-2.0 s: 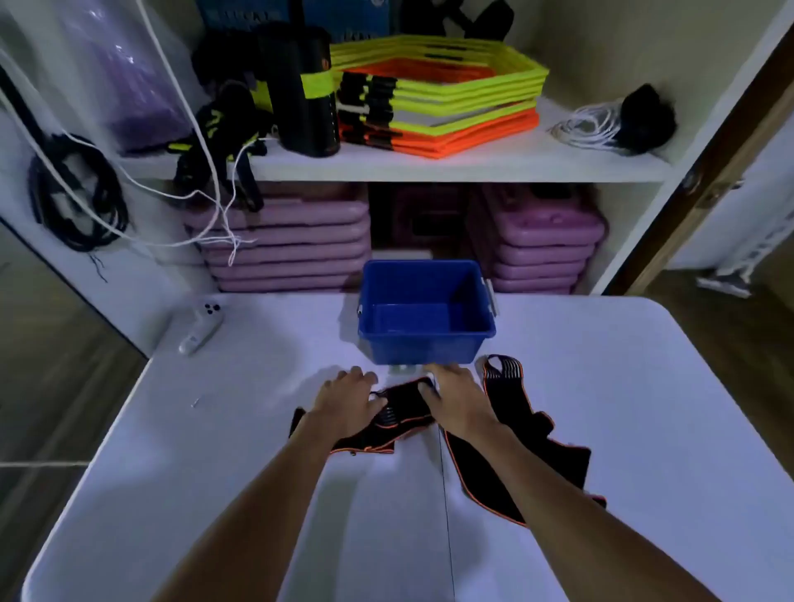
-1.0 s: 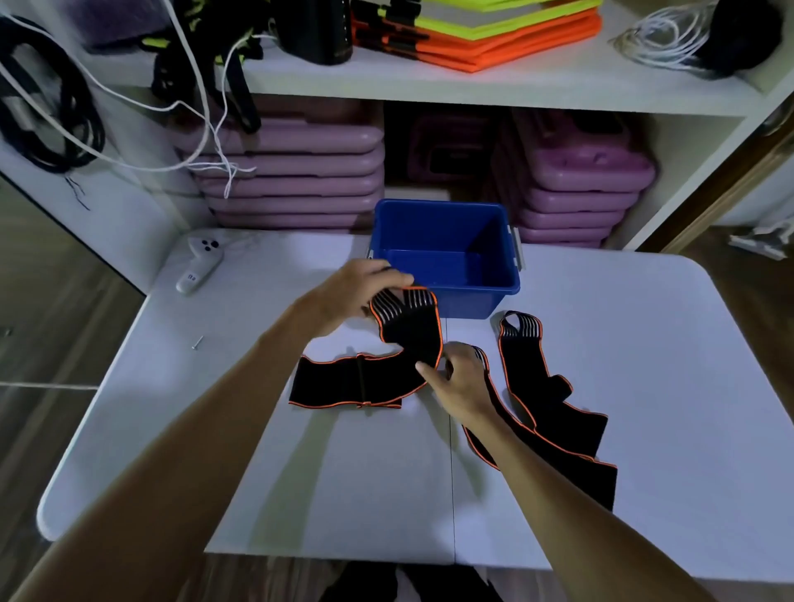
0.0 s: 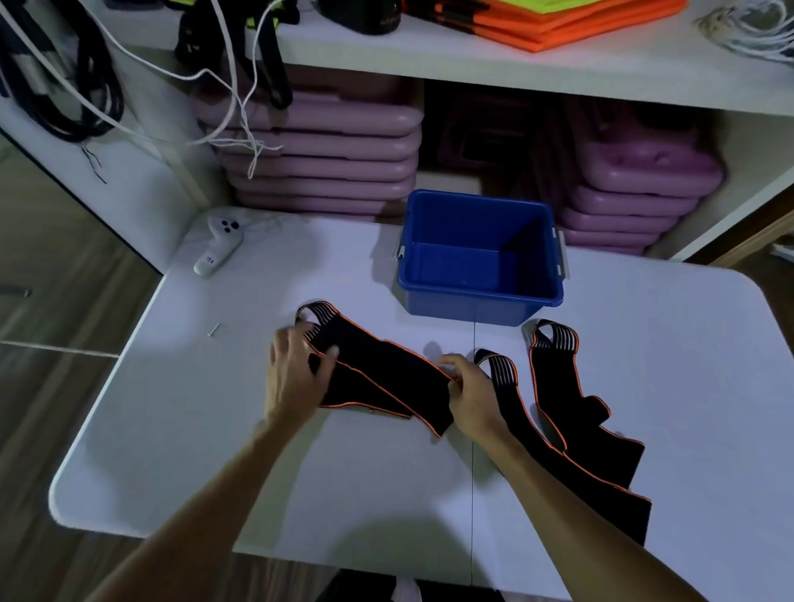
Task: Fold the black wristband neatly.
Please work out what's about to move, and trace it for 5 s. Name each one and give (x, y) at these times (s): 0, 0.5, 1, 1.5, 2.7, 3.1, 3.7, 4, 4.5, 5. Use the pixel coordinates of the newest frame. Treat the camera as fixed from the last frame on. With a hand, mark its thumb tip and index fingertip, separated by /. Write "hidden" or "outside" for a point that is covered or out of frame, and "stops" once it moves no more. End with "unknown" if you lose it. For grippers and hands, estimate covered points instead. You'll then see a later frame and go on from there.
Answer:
black wristband with orange trim: (382, 364) (370, 353) (380, 368) (385, 372) (385, 372) (385, 372) (385, 372) hidden hidden hidden
black wristband with orange trim: (354, 392) (358, 411) (380, 410) (378, 439) (373, 433) (374, 411) (385, 344) (374, 336) (366, 338) (368, 347)
left hand: (335, 352)/(313, 331) (349, 447)/(320, 414) (395, 407)/(361, 365) (343, 399)/(347, 408) (294, 370)/(286, 356) (302, 309)/(300, 306) (307, 300)/(303, 300) (295, 307)/(286, 303) (284, 291)/(270, 293) (292, 288)/(281, 291)
right hand: (459, 384)/(439, 362) (453, 365)/(446, 345) (433, 385)/(433, 395) (392, 427)/(392, 419) (425, 506)/(430, 428) (417, 438)/(421, 389) (438, 377)/(447, 349) (420, 392)/(430, 357) (437, 416)/(439, 377) (420, 435)/(428, 403)

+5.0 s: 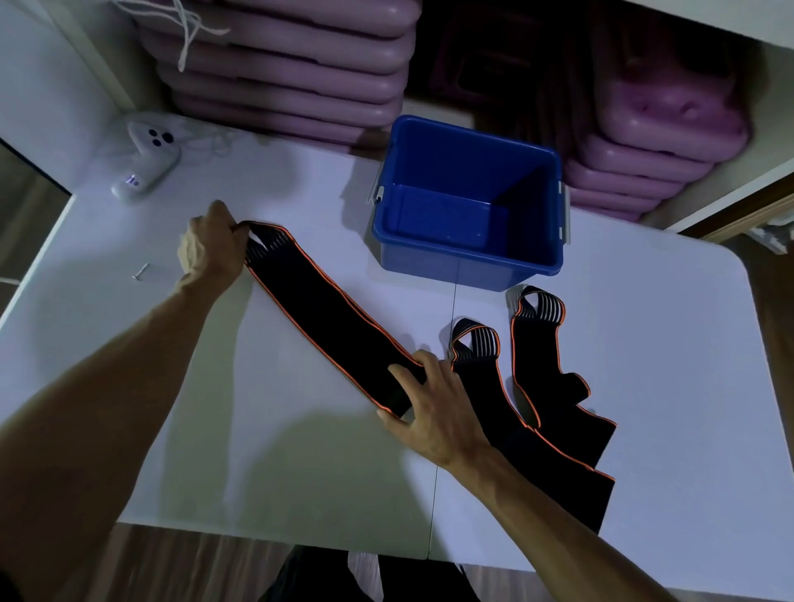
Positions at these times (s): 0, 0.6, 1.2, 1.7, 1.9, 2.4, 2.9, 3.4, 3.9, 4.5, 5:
black wristband with orange trim: (329, 318) (344, 330) (352, 334) (348, 329) (339, 324) (336, 324) (340, 323) (341, 325) (343, 322) stops
left hand: (241, 226)/(227, 229) (329, 290)/(312, 256) (347, 304)/(327, 272) (339, 311)/(321, 277) (349, 348)/(337, 311) (376, 433)/(367, 405) (370, 413)/(361, 392) (375, 411)/(368, 406) (355, 391)/(352, 388) (362, 400)/(360, 391) (365, 405)/(356, 388)
right hand: (386, 408)/(397, 372) (379, 415)/(394, 374) (375, 421)/(395, 373) (376, 440)/(392, 384) (394, 432)/(392, 387) (403, 415)/(388, 389) (393, 398)/(388, 386) (394, 411)/(383, 384) (381, 384)/(375, 371) (397, 406)/(383, 371) (384, 402)/(382, 374)

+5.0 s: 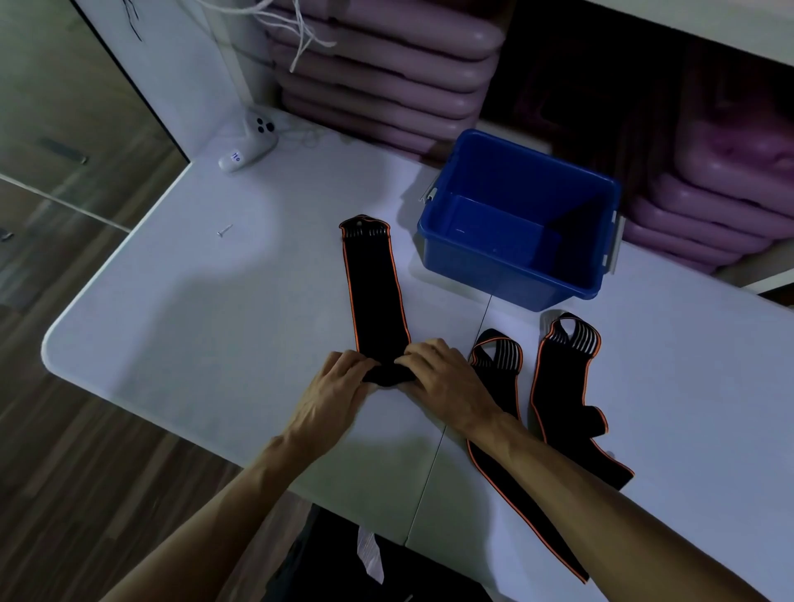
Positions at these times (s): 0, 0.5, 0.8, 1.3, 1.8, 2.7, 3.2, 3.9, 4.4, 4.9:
left hand: (377, 379)/(374, 366) (363, 354)/(362, 341) (367, 347)/(364, 325) (371, 380)/(369, 342) (365, 336)/(361, 321) (364, 321)/(360, 320) (359, 338)/(359, 319) (354, 311)/(334, 310) (363, 337)/(350, 309) (348, 319)/(349, 299)
right hand: (396, 384)/(401, 360) (392, 356)/(389, 335) (395, 350)/(395, 332) (398, 371)/(394, 332) (389, 339)/(387, 326) (383, 352)/(396, 315) (383, 342)/(391, 317) (379, 307)/(389, 299) (379, 347)/(393, 298) (373, 323)/(387, 304)

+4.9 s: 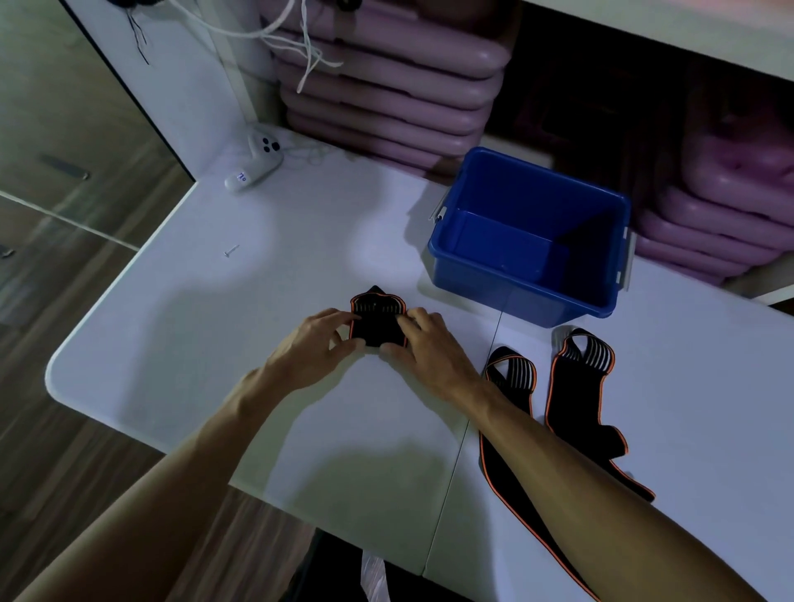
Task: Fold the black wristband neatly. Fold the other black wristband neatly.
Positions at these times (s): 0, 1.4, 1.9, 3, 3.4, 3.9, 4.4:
black wristband with orange trim: (377, 320) (435, 317) (445, 307) stops
black wristband with orange trim: (505, 477) hidden hidden (505, 455) (441, 405) (445, 431) (445, 431)
black wristband with orange trim: (583, 425) (583, 425) (583, 425) (583, 425) (583, 425) (587, 426) (607, 423)
left hand: (358, 339)/(359, 318) (415, 320)/(426, 304) (426, 313)/(433, 293) (452, 438)/(459, 404) (371, 393)/(369, 367) (547, 382)/(584, 370) (542, 364)/(583, 351)
right hand: (384, 343)/(397, 323) (439, 331)/(437, 311) (455, 329)/(470, 292) (552, 563)/(566, 534) (499, 501)/(503, 473) (566, 502)/(598, 486) (586, 512)/(622, 509)

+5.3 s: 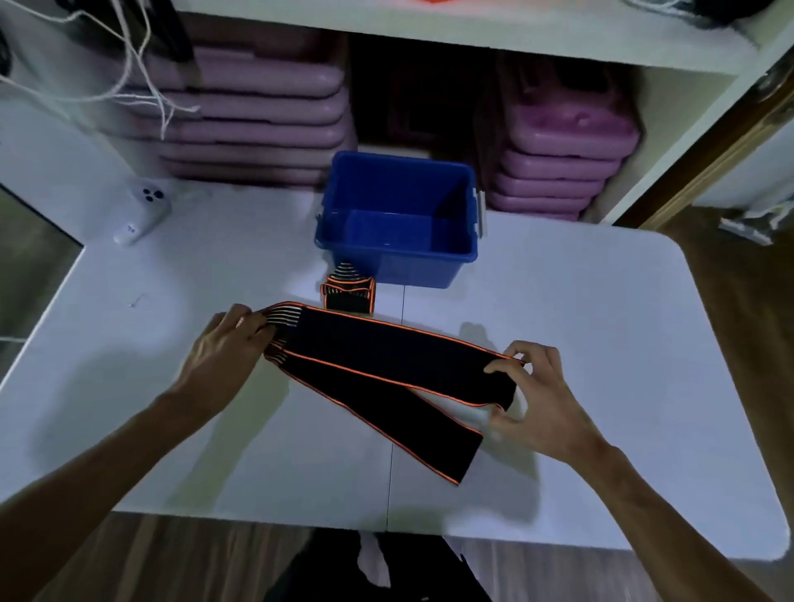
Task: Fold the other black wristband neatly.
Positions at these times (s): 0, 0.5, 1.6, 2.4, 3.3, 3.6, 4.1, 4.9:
black wristband with orange trim: (391, 353) (386, 392) (351, 391) (316, 373) (298, 378) (297, 377) (293, 369) (290, 366)
left hand: (248, 345)/(265, 331) (277, 353)/(290, 340) (248, 330)/(255, 316) (234, 309)/(215, 290) (334, 466)/(329, 435) (357, 477)/(347, 461) (321, 428)/(323, 433) (349, 450)/(320, 421)
right hand: (494, 409)/(486, 370) (465, 469)/(464, 424) (428, 470)/(430, 437) (375, 461)/(384, 426) (389, 452)/(370, 433) (377, 448)/(366, 435) (342, 406)/(332, 404) (359, 423)/(339, 401)

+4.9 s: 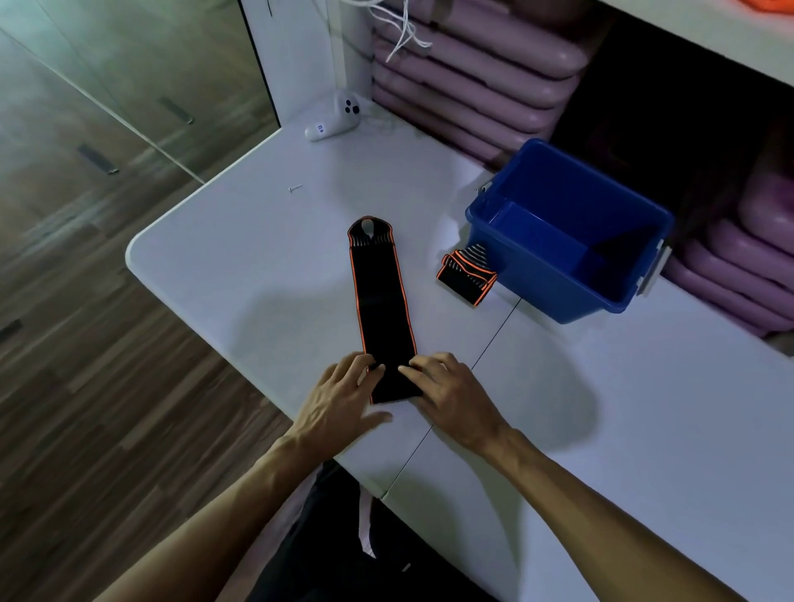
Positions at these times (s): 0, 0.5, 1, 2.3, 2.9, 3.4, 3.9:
left hand: (391, 410)/(379, 370) (379, 367)/(370, 348) (381, 375)/(370, 350) (376, 378)/(366, 339) (364, 315)/(343, 340) (373, 338)/(365, 304) (365, 321)/(366, 304)
right hand: (410, 393)/(405, 364) (402, 355)/(402, 342) (400, 359)/(404, 341) (400, 371)/(404, 329) (397, 316)/(403, 309) (399, 361)/(403, 311) (395, 304)/(397, 300)

